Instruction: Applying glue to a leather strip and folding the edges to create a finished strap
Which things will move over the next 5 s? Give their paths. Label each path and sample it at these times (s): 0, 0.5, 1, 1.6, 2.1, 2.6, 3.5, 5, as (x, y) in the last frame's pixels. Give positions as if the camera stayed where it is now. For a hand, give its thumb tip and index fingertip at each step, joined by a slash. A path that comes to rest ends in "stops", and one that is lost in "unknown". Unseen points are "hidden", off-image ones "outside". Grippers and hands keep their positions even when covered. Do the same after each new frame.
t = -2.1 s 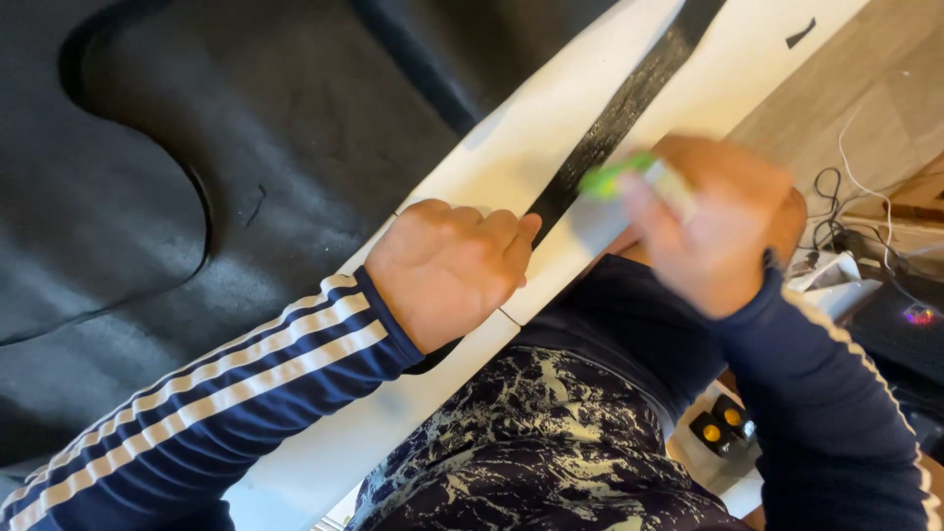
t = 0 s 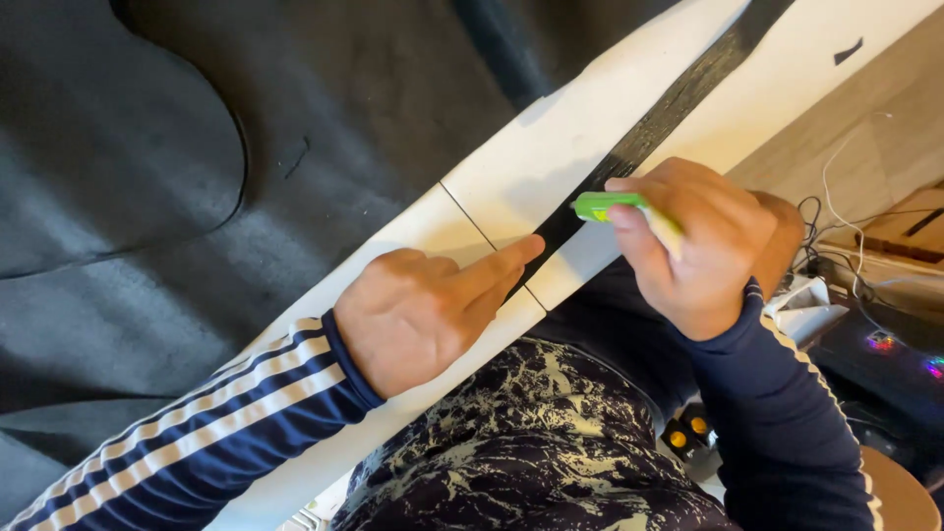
green glue tube: (622, 208) (607, 200) (594, 214) (627, 169) (658, 185) (662, 221) (624, 224) (608, 232)
long black leather strip: (561, 227) (549, 227) (549, 232) (545, 216) (544, 227) stops
left hand: (473, 288)/(527, 253) (456, 282)/(509, 251) (455, 275)/(530, 255) (448, 271)/(473, 268) (443, 268)/(536, 243) (457, 284)/(516, 245) (485, 312)/(514, 273) (479, 299)/(499, 275)
right hand: (631, 200)/(615, 189) (622, 182)/(593, 182) (603, 198)/(585, 190) (619, 184)/(604, 180) (650, 190)/(661, 202) (672, 210)/(655, 219) (634, 216)/(623, 215) (610, 227)/(613, 237)

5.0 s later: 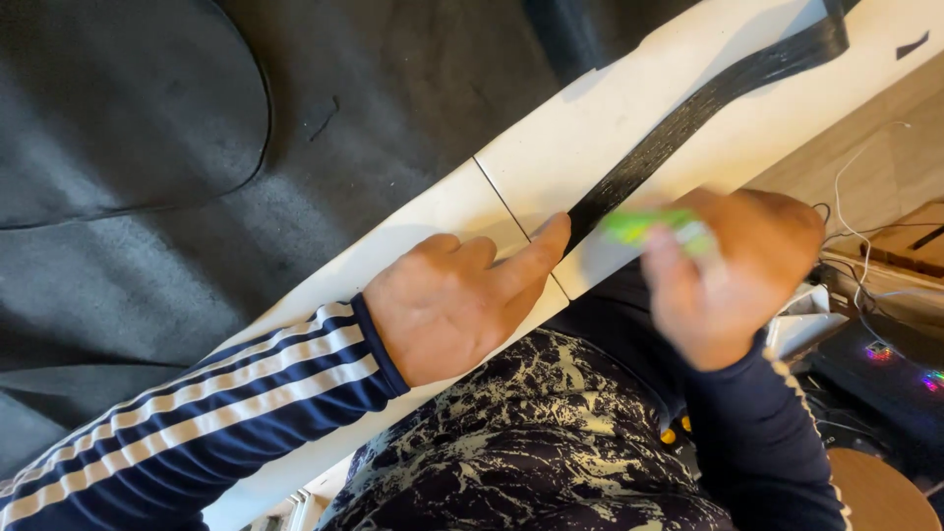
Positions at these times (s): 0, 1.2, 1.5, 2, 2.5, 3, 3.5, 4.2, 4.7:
green glue tube: (656, 227) (640, 215) (611, 230) (642, 198) (739, 265) (659, 228) (644, 225) (627, 235) (634, 228)
long black leather strip: (587, 212) (579, 218) (573, 215) (568, 224) (587, 233) (545, 241) (541, 244) (532, 239) (534, 238)
left hand: (508, 286)/(529, 262) (508, 283)/(516, 275) (503, 277)/(509, 274) (544, 268)/(509, 287) (537, 300)/(565, 267) (515, 324)/(526, 287) (502, 322)/(519, 277) (489, 315)/(504, 267) (482, 310)/(496, 284)
right hand: (662, 222)/(657, 232) (646, 214)/(644, 216) (626, 218)/(611, 204) (654, 214)/(639, 193) (761, 280)/(717, 235) (646, 227)/(652, 212) (630, 218)/(638, 209) (627, 224)/(620, 209) (625, 224)/(617, 208)

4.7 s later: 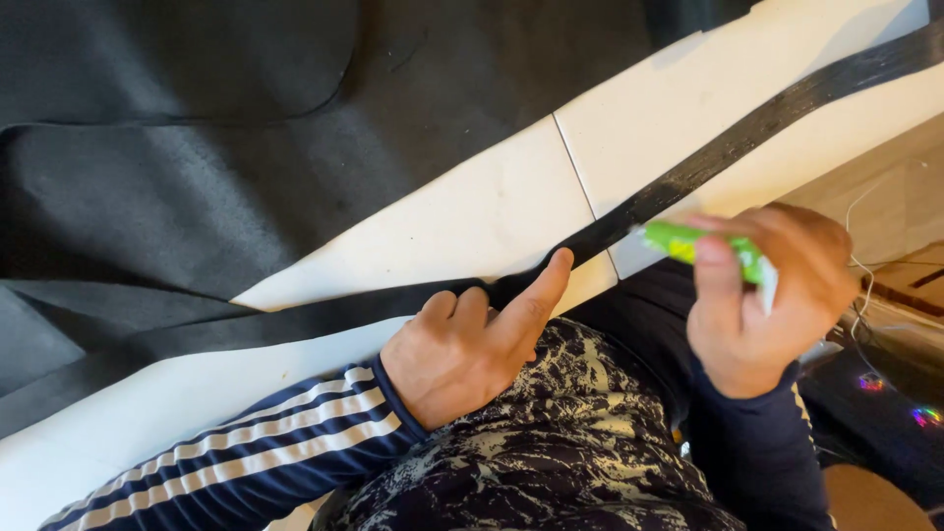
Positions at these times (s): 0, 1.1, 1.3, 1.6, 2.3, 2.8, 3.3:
green glue tube: (705, 248) (667, 256) (710, 224) (685, 230) (702, 232) outside outside
long black leather strip: (587, 242) (584, 242) (589, 241) (592, 240) (593, 244) outside outside
left hand: (524, 312)/(537, 284) (537, 317)/(564, 270) (539, 317)/(562, 273) (533, 320)/(557, 282) (534, 319)/(563, 278) (558, 358)/(530, 304) (735, 308)/(800, 335)
right hand: (703, 243)/(685, 222) (681, 236)/(668, 225) (710, 216)/(691, 206) (704, 220)/(687, 200) (693, 223)/(678, 212) outside outside

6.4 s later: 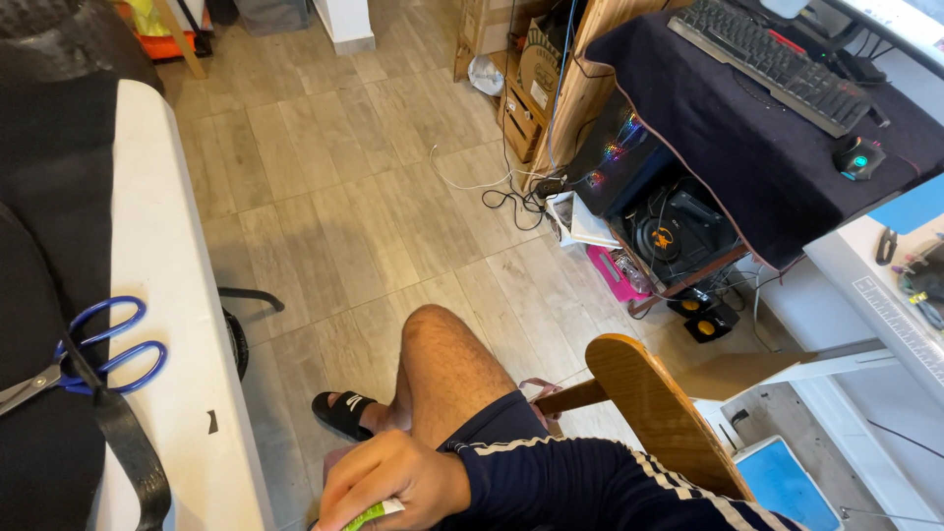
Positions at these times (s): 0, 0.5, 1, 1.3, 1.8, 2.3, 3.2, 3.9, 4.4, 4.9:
green glue tube: (372, 515) (352, 513) (326, 521) (313, 501) (149, 241) (143, 232) stops
long black leather strip: (130, 450) (130, 450) (130, 450) (130, 450) (130, 450) (98, 494) outside outside outside outside
right hand: outside/(321, 527) outside/(309, 526) (344, 507)/(328, 512) (334, 460)/(351, 477) (167, 230)/(172, 229) (243, 326)/(232, 323) (123, 406)/(102, 406) (130, 438)/(122, 429) (19, 509)/(14, 482) outside

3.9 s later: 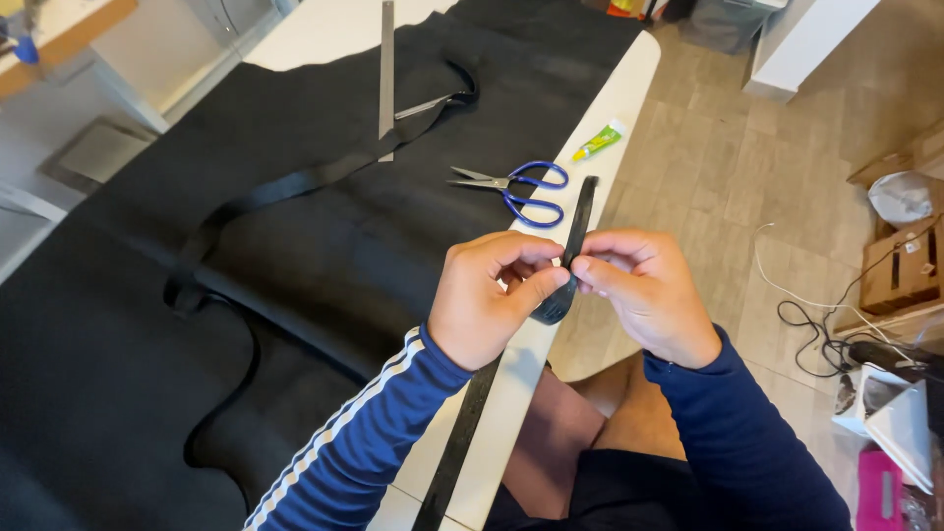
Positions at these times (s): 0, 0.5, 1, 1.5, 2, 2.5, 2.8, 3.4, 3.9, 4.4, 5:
long black leather strip: (558, 298) (522, 273) (490, 275) (484, 279) (485, 273) (479, 267) (477, 268) (480, 263) (481, 264) (481, 268) (486, 271)
left hand: (565, 270)/(563, 250) (538, 252)/(532, 231) (510, 241)/(509, 225) (500, 238)/(500, 232) (497, 232)/(497, 228) (493, 228)/(494, 206) (494, 228)/(491, 203) (493, 227)/(482, 197) (495, 228)/(477, 198) (493, 225)/(478, 206) (504, 236)/(487, 217)
right hand: (574, 265)/(574, 256) (541, 255)/(544, 240) (529, 239)/(527, 229) (527, 245)/(525, 231) (521, 226)/(527, 234) (518, 236)/(518, 223) (515, 235)/(515, 225) (518, 229)/(520, 221) (523, 227)/(523, 219) (520, 243)/(521, 236) (520, 240)/(521, 234)

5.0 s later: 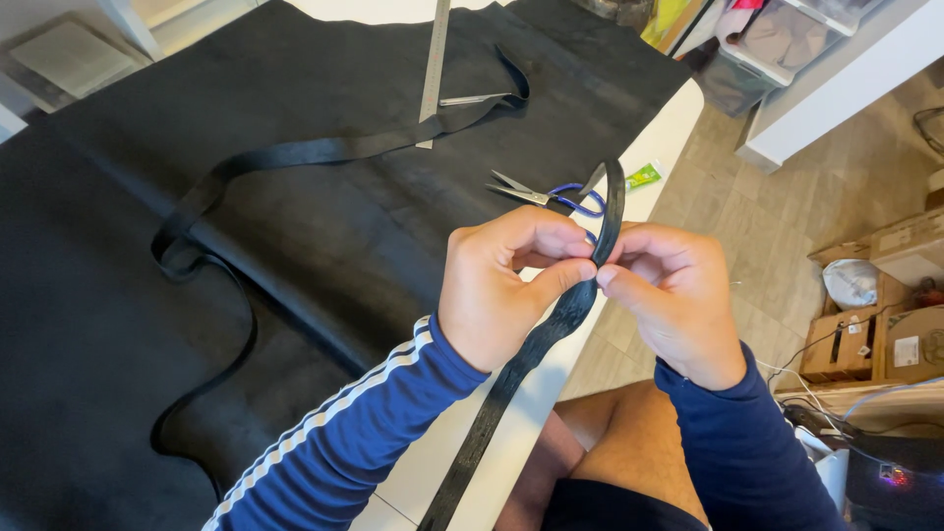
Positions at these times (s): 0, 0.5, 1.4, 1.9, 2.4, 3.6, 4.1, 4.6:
left hand: (594, 266)/(584, 243) (586, 267)/(583, 248) (586, 263)/(574, 230) (577, 262)/(558, 238) (576, 269)/(556, 250) (577, 262)/(563, 253) (570, 266)/(565, 248) (566, 268)/(565, 247)
right hand: (596, 271)/(598, 265) (595, 270)/(598, 271) (594, 253)/(601, 257) (611, 242)/(603, 231) (593, 241)/(596, 242) (578, 267)/(583, 264) (574, 268)/(579, 270) (580, 270)/(582, 276)

